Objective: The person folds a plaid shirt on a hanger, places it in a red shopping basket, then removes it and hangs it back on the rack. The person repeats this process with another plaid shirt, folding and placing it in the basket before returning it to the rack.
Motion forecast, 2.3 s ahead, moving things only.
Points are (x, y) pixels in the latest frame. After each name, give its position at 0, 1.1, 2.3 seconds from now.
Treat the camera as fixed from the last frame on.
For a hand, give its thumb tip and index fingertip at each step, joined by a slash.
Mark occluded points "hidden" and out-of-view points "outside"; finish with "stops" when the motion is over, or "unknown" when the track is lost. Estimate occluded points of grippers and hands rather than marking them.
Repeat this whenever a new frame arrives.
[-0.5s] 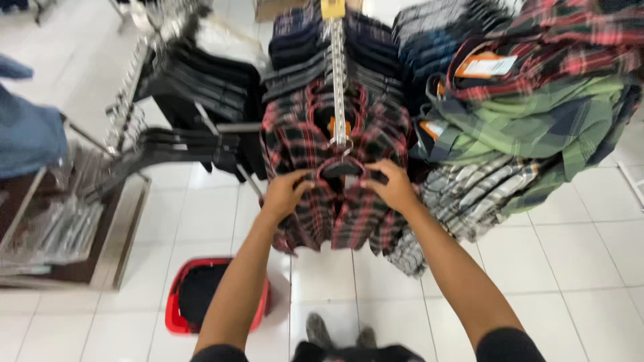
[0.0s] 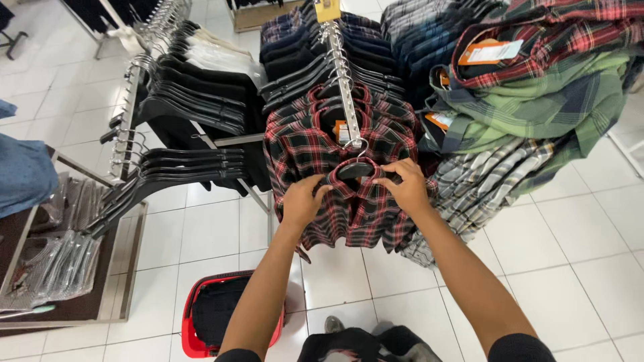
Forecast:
red and black plaid shirt on a hanger: (354, 204) (349, 206) (361, 220)
left hand: (331, 186)/(325, 176) (336, 234)/(325, 225) (357, 273)/(357, 260)
right hand: (379, 177)/(381, 168) (349, 228)/(355, 222) (372, 275)/(369, 277)

